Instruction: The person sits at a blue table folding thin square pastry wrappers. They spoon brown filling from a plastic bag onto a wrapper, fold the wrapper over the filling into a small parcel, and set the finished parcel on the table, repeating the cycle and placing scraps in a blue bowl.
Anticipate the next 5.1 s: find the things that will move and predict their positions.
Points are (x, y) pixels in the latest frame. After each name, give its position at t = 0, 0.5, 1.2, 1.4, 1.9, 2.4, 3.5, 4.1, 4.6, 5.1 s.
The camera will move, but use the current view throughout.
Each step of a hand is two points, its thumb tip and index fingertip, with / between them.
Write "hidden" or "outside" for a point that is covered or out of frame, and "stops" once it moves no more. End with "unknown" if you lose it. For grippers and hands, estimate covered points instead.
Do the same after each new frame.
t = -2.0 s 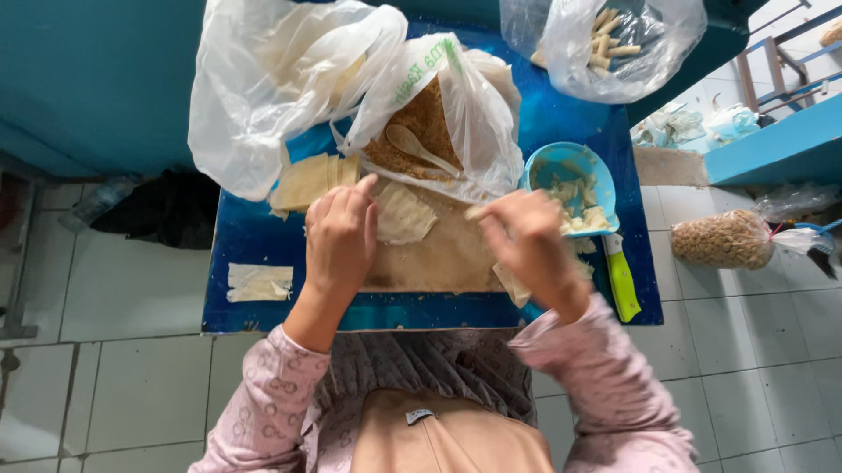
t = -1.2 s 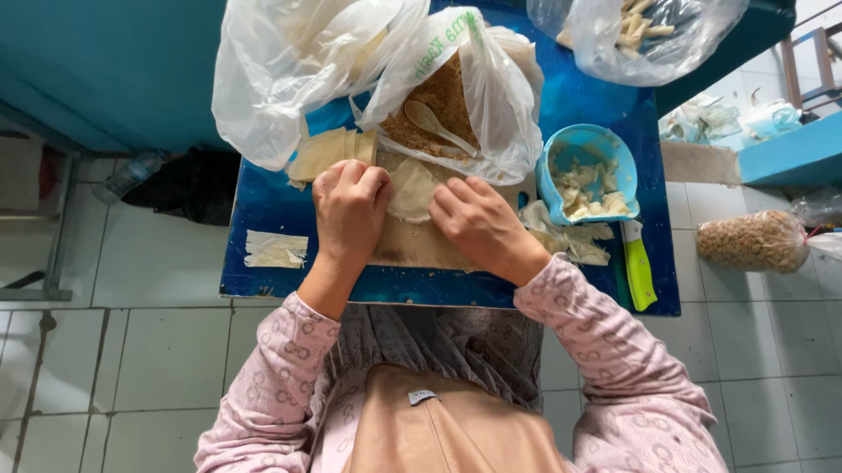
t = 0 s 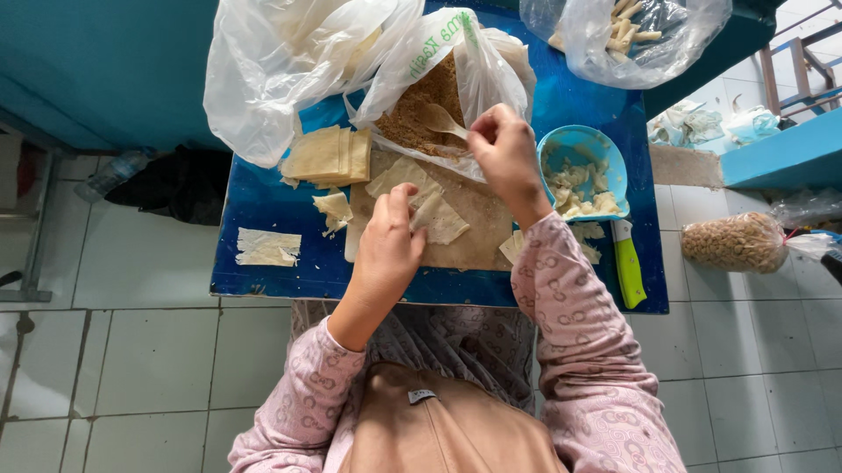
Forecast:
white plastic spoon: (450, 124) (441, 117) (462, 224) (451, 226) (448, 138) (445, 146) stops
left hand: (420, 227)/(413, 187) (413, 223)/(407, 193) (411, 228)/(398, 221) (412, 223)/(404, 223) (429, 224)/(428, 205) (433, 228)/(426, 211) (432, 225)/(431, 216) (426, 228)/(431, 219) (432, 234)/(426, 222) (433, 216)/(427, 211)
right hand: (470, 128)/(475, 128) (464, 108)/(460, 109) (498, 240)/(497, 233) (485, 268)/(477, 253) (468, 175)/(463, 148) (461, 214)/(469, 215) (441, 221)/(445, 217) (447, 225)/(443, 219) (445, 222)/(450, 219) (442, 218)/(446, 211)

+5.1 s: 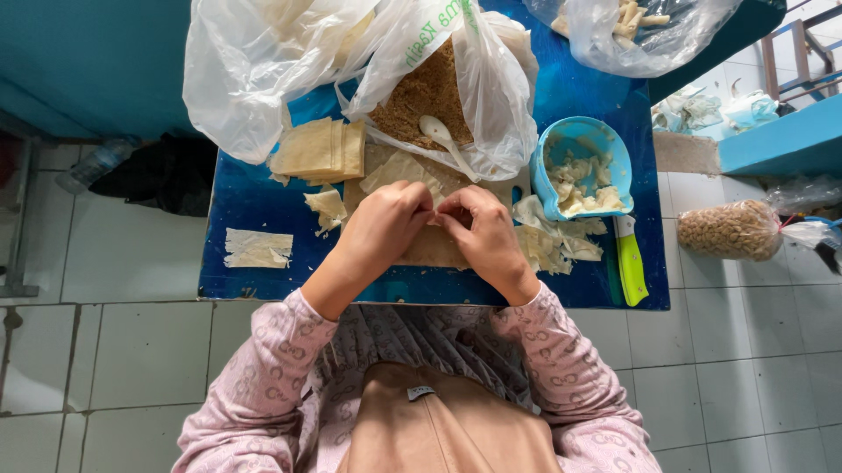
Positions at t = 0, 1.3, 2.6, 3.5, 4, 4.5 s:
thin pastry wrapper: (399, 173) (399, 173) (399, 173) (399, 173) (407, 204) (413, 231)
left hand: (430, 213)/(424, 208) (430, 234)/(417, 232) (380, 212)/(387, 167) (370, 175)/(371, 166) (363, 173)/(368, 159) (407, 208)/(399, 207)
right hand: (440, 215)/(444, 208) (442, 238)/(437, 228) (434, 226)/(433, 203) (491, 166)/(496, 167) (430, 221)/(430, 218) (460, 178)/(456, 152)

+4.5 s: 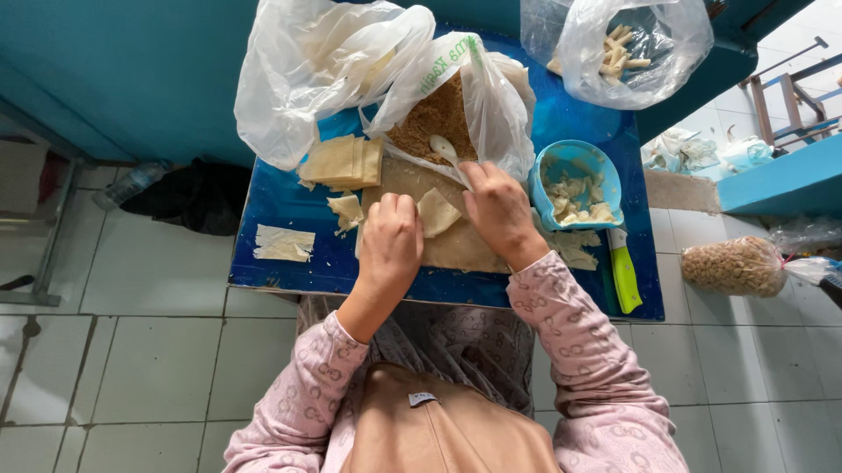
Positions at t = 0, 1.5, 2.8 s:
white plastic spoon: (450, 156) (436, 228) (447, 144)
thin pastry wrapper: (435, 213) (435, 213) (415, 215)
left hand: (418, 215)/(410, 214) (394, 230)/(386, 202) (416, 232)/(407, 225)
right hand: (466, 190)/(463, 166) (474, 265)/(462, 247) (441, 216)/(445, 219)

